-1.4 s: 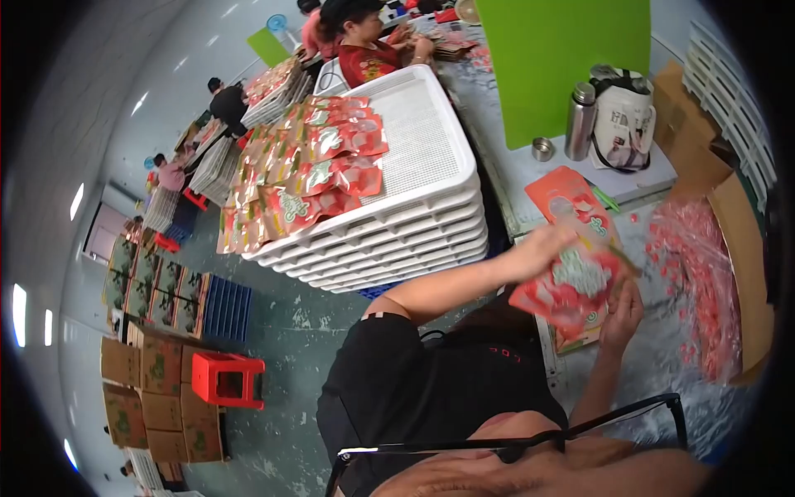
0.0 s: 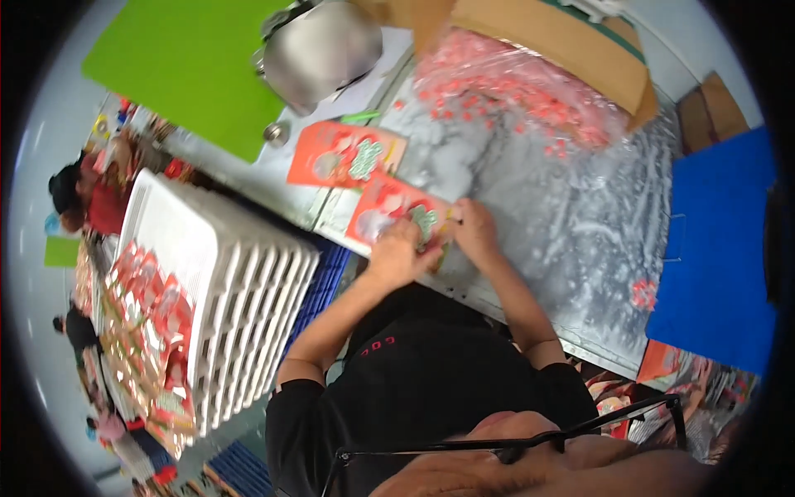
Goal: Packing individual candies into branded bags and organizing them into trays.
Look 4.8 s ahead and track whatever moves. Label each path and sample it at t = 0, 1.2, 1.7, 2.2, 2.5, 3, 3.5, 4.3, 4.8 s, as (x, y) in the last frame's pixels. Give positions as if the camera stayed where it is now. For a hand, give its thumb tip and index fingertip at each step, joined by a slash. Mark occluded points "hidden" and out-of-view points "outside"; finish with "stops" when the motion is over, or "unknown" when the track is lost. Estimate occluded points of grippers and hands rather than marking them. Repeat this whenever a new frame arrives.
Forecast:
red peach gummy pouch: (400, 216) (403, 220) (402, 220) (407, 219) (394, 231) (400, 262) (383, 249) (372, 242) (393, 232)
handful of wrapped pink candies: hidden hidden hidden hidden hidden hidden (468, 184) (454, 194) (459, 233)
left hand: (430, 247)/(420, 232) (434, 244)/(430, 244) (444, 243)/(435, 246) (434, 228)/(433, 234) (438, 240)/(430, 241) (406, 287)/(434, 227) (384, 255)/(393, 216) (374, 251)/(377, 210) (411, 262)/(405, 198)
right hand: (448, 220)/(461, 206) (526, 110)/(536, 99) (504, 182)/(509, 148) (444, 257)/(442, 244) (419, 278)/(416, 260) (419, 293)/(407, 272) (475, 197)/(499, 177) (436, 200)/(443, 170) (448, 231)/(456, 227)

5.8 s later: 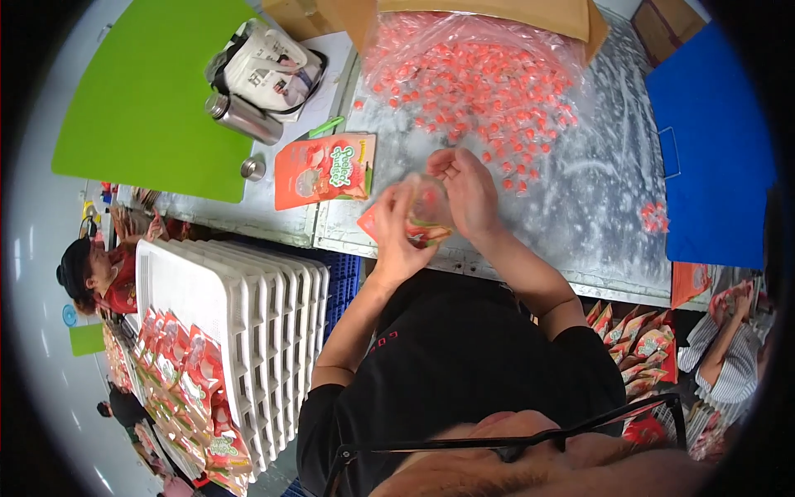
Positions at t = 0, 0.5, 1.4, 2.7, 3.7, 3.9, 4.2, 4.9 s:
red peach gummy pouch: (412, 217) (391, 218) (381, 219) (394, 223) (420, 220) (421, 216) (392, 215) (381, 220)
handful of wrapped pink candies: hidden (479, 181) (472, 195) (464, 210) (438, 210) hidden hidden hidden
handful of wrapped pink candies: hidden hidden hidden hidden hidden hidden (441, 131) (437, 187)
left hand: (436, 239)/(408, 185) (411, 230)/(371, 186) (404, 231)/(364, 192) (413, 237)/(382, 190) (443, 242)/(418, 188) (442, 239)/(411, 186) (416, 232)/(372, 188) (403, 234)/(363, 193)
right hand: (464, 152)/(443, 161) (465, 197)/(464, 175) (505, 206)/(511, 174) (455, 230)/(447, 208) (443, 171)/(430, 179) (461, 159)/(440, 166) (430, 159)/(435, 141) (491, 154)/(482, 136)

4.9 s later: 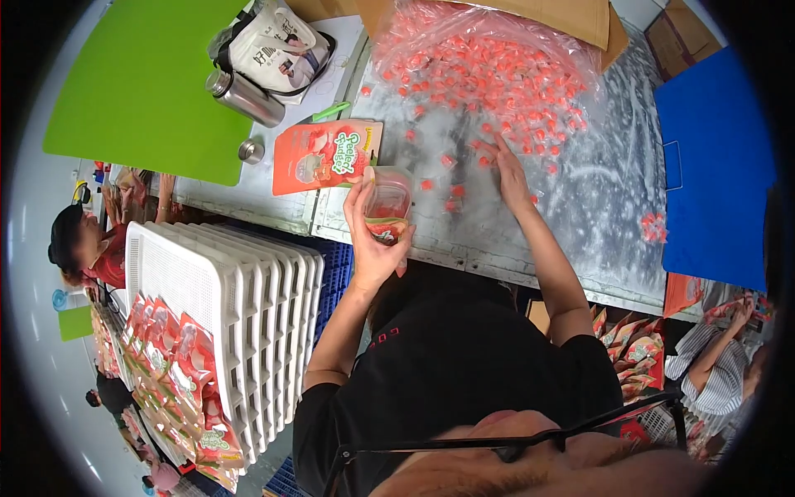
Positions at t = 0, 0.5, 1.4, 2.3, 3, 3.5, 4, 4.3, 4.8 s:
red peach gummy pouch: (388, 211) (383, 213) (383, 210) (376, 211) (379, 212) (380, 212) (407, 207) (417, 202) (432, 190)
handful of wrapped pink candies: (447, 183) (447, 183) (447, 183) (447, 183) (447, 183) (443, 192) (464, 183) (441, 180) (429, 178)
left hand: (408, 228)/(371, 183) (404, 230)/(366, 186) (404, 226)/(369, 183) (397, 227)/(360, 186) (401, 226)/(362, 184) (404, 229)/(365, 185) (429, 226)/(394, 181) (446, 223)/(413, 176) (455, 212)/(408, 163)
right hand: (501, 152)/(492, 133) (492, 176)/(498, 148) (480, 197)/(484, 191) (457, 167)/(462, 144) (464, 178)/(466, 151) (431, 216)/(424, 182) (456, 178)/(457, 179) (438, 168)/(435, 165) (456, 143)/(435, 140)

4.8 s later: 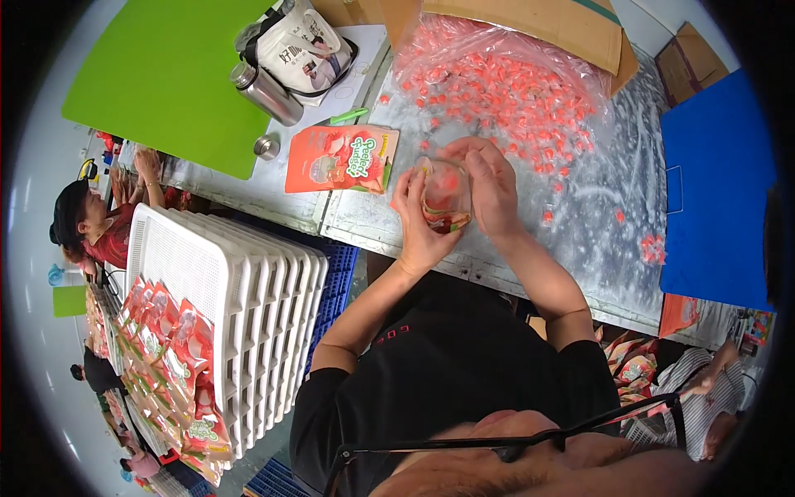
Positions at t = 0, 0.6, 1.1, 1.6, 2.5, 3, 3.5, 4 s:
red peach gummy pouch: (442, 199) (427, 219) (432, 227) (426, 231) (430, 227) (430, 235) (352, 254) (142, 304)
left hand: (462, 221)/(422, 171) (436, 242)/(403, 169) (437, 245)/(436, 205) (410, 213)/(416, 205) (468, 252)/(448, 208) (424, 207)/(407, 187) (323, 201)/(338, 193) (131, 286)/(116, 300)
right hand: (470, 154)/(450, 150) (464, 233)/(461, 219) (461, 238)/(450, 223) (445, 210)/(443, 203) (450, 196)/(445, 191) (451, 195)/(445, 190) (405, 173)/(395, 170) (456, 174)/(448, 176)

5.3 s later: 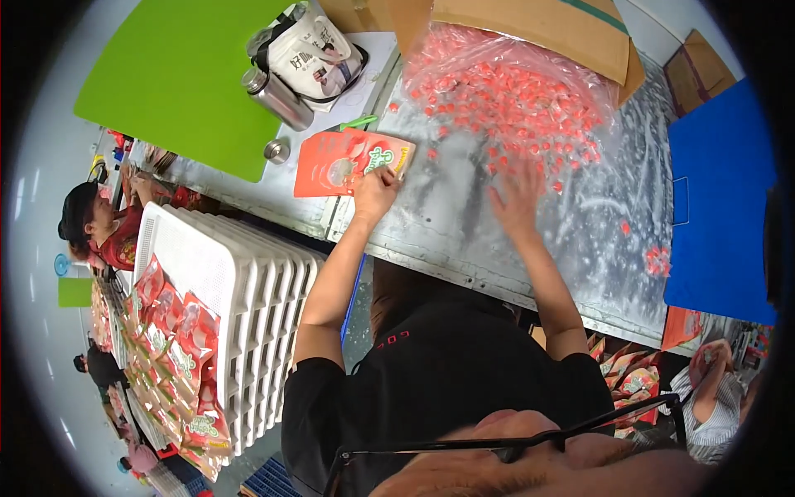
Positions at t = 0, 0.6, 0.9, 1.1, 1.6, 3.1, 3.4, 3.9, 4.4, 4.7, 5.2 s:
red peach gummy pouch: (354, 164) (389, 216) (398, 210) (394, 203) (437, 257) (407, 229) (406, 233) (406, 233) (408, 232) (409, 232) (419, 237)
handful of wrapped pink candies: hidden hidden hidden hidden hidden (484, 211) (471, 219) (488, 219) (482, 222) (479, 224) (460, 214)
left hand: (397, 181)/(388, 179) (427, 214)/(417, 222) (429, 213)/(420, 219) (443, 228)/(434, 232) (437, 287)/(462, 221) (401, 255)/(400, 203) (408, 258)/(410, 207) (409, 257)/(411, 208) (407, 255)/(407, 206) (412, 257)/(412, 208) (435, 258)/(434, 210)
right hand: (486, 188)/(494, 164) (426, 252)/(423, 239) (421, 266)/(420, 244) (425, 270)/(419, 245) (440, 281)/(434, 265) (462, 225)/(467, 193) (461, 228)/(462, 209) (511, 212)/(505, 197) (488, 234)/(492, 202) (468, 237)/(466, 214) (450, 213)/(455, 202)

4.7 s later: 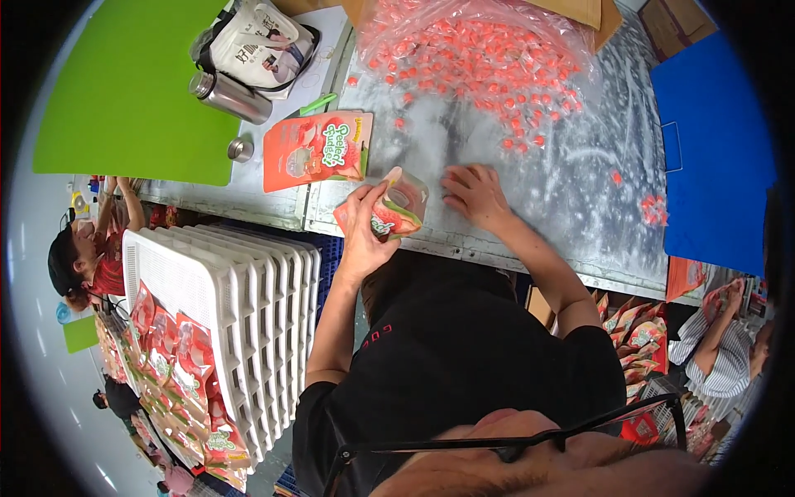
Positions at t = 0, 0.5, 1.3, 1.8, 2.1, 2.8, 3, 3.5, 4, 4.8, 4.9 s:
red peach gummy pouch: (386, 209) (397, 212) (398, 193) (389, 197) (390, 198) (407, 201) (403, 203) (423, 203) (389, 189) (408, 196) (405, 198)
handful of wrapped pink candies: (461, 189) (437, 183) hidden hidden hidden hidden hidden hidden hidden hidden hidden
handful of wrapped pink candies: hidden hidden (519, 132) (487, 177) (487, 179) (480, 185) (468, 189) (435, 180) hidden hidden hidden
left hand: (394, 234)/(385, 184) (418, 232)/(409, 182) (414, 211)/(379, 170) (405, 215)/(370, 175) (405, 216)/(370, 177) (417, 220)/(389, 174) (421, 226)/(406, 179) (437, 221)/(409, 171) (410, 210)/(370, 171) (418, 218)/(392, 173) (415, 219)/(389, 174)
right hand: (451, 204)/(446, 180) (426, 183)/(429, 171) (487, 142)/(498, 119) (535, 155)/(517, 141) (506, 171)/(517, 143) (468, 189)/(469, 174) (463, 195)/(460, 178) (437, 166)/(422, 156) (458, 237)/(450, 225) (464, 147)/(463, 127) (476, 150)/(471, 133)

